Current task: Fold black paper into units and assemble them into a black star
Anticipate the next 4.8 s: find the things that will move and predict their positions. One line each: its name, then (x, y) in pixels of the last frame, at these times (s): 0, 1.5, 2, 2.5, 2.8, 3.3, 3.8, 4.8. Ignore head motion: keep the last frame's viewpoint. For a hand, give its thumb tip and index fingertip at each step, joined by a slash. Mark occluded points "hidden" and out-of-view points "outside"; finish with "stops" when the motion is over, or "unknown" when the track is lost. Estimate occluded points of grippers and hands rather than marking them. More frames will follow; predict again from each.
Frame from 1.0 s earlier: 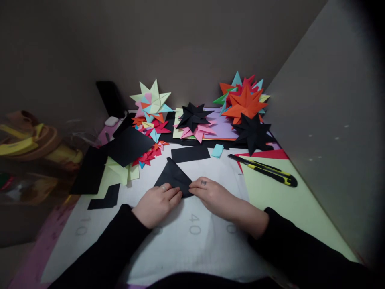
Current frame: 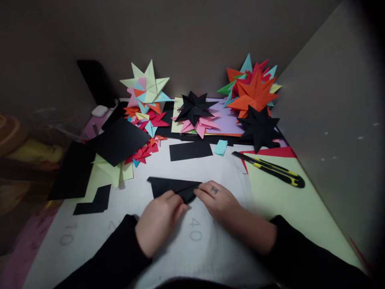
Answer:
black origami paper: (174, 189) (185, 212) (184, 214) (185, 211) (186, 212) (188, 210) (187, 207) (188, 212)
left hand: (185, 204)/(182, 210) (182, 204)/(184, 189) (181, 204)/(182, 195) (181, 219)/(189, 208) (183, 219)/(188, 210) (184, 217)/(188, 209) (184, 214)/(185, 217) (182, 216)/(187, 212)
right hand: (203, 196)/(193, 193) (200, 225)/(185, 200) (202, 224)/(185, 204) (202, 225)/(186, 205) (198, 226)/(185, 200) (191, 217)/(181, 189) (185, 210)/(179, 183) (179, 174)/(183, 174)

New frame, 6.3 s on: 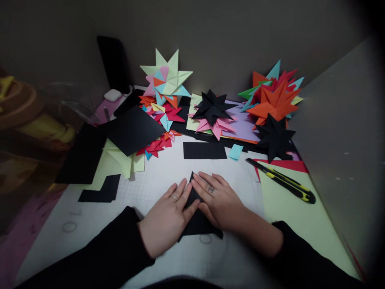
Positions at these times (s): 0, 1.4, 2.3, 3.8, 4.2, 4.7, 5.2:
black origami paper: (197, 214) (198, 213) (199, 213) (201, 142) (195, 149) (199, 149) (203, 154)
left hand: (188, 213)/(198, 201) (190, 215)/(199, 200) (183, 214)/(198, 200) (204, 161)/(195, 164) (184, 148)/(181, 164) (208, 169)/(201, 163) (209, 173)/(199, 173)
right hand: (200, 202)/(191, 184) (220, 229)/(206, 213) (196, 183)/(202, 183) (204, 172)/(211, 171) (197, 179)/(202, 183) (201, 174)/(203, 179) (207, 167)/(212, 175)

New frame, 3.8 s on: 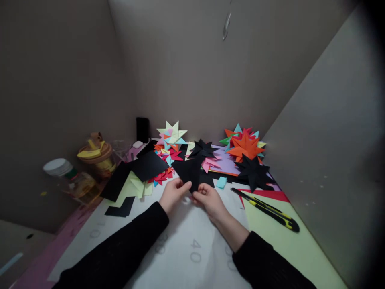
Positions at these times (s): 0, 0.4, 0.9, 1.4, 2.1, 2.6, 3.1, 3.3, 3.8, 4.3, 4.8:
black origami paper: (190, 171) (187, 176) (189, 176) (192, 180) (191, 179) (193, 181) (189, 181) (186, 178) (185, 176) (186, 178) (191, 181)
left hand: (191, 183)/(187, 187) (180, 175)/(178, 187) (194, 189)/(192, 186) (195, 192)/(190, 193) (193, 190)/(189, 189) (190, 191)/(187, 193) (189, 189)/(187, 187) (189, 188)/(186, 187) (191, 188)/(188, 184) (194, 190)/(191, 186) (197, 196)/(194, 190)
right hand: (192, 192)/(199, 193) (188, 197)/(193, 202) (191, 194)/(194, 199) (195, 189)/(200, 197) (197, 191)/(200, 186) (197, 194)/(198, 192) (198, 194)/(194, 191) (196, 196)/(192, 190) (195, 191)/(198, 193) (195, 194)/(200, 189) (199, 191)/(206, 186)

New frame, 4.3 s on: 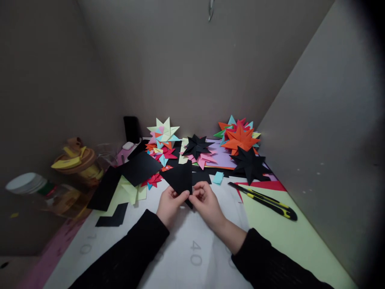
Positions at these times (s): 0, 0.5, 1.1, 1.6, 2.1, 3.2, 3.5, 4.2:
black origami paper: (180, 178) (185, 181) (189, 185) (183, 181) (173, 174) (203, 180) (204, 180) (199, 178)
left hand: (190, 191)/(187, 186) (193, 197)/(190, 190) (197, 201)/(192, 191) (191, 193)/(186, 187) (184, 185)/(179, 180) (191, 194)/(189, 192) (190, 198)/(195, 197) (187, 195)/(188, 192)
right hand: (190, 195)/(195, 189) (195, 191)/(201, 186) (194, 190)/(203, 184) (193, 192)/(201, 186) (188, 200)/(193, 193) (197, 185)/(199, 187) stops

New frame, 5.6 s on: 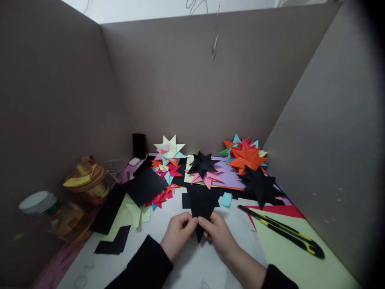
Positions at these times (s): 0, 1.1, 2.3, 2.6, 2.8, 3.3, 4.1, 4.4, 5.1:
black origami paper: (202, 203) (186, 206) (186, 201) (195, 211) (191, 208) (204, 236) (188, 228) (187, 242) (197, 211)
left hand: (197, 218)/(192, 231) (188, 208)/(187, 207) (192, 213)/(191, 212) (200, 224)/(198, 220) (195, 216)/(193, 213) (197, 234)/(195, 225) (188, 210)/(181, 202) (194, 220)/(191, 205) (182, 223)/(183, 212)
right hand: (197, 217)/(200, 222) (190, 235)/(193, 238) (198, 218)/(199, 220) (198, 216)/(198, 220) (198, 217)/(201, 226) (212, 212)/(201, 210) (209, 219)/(192, 216) (197, 230)/(192, 225) (210, 215)/(206, 215)

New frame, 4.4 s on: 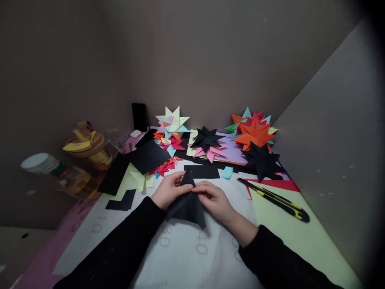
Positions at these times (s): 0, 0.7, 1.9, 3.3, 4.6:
black origami paper: (188, 204) (198, 179) (203, 171) (191, 195) (191, 189)
left hand: (195, 187)/(192, 174) (184, 189)/(185, 180) (187, 179)/(174, 175) (199, 191)/(194, 185) (185, 175)/(183, 178)
right hand: (197, 195)/(193, 191) (211, 183)/(207, 183) (212, 174)/(222, 175) (197, 188)/(202, 194) (196, 187)/(202, 195)

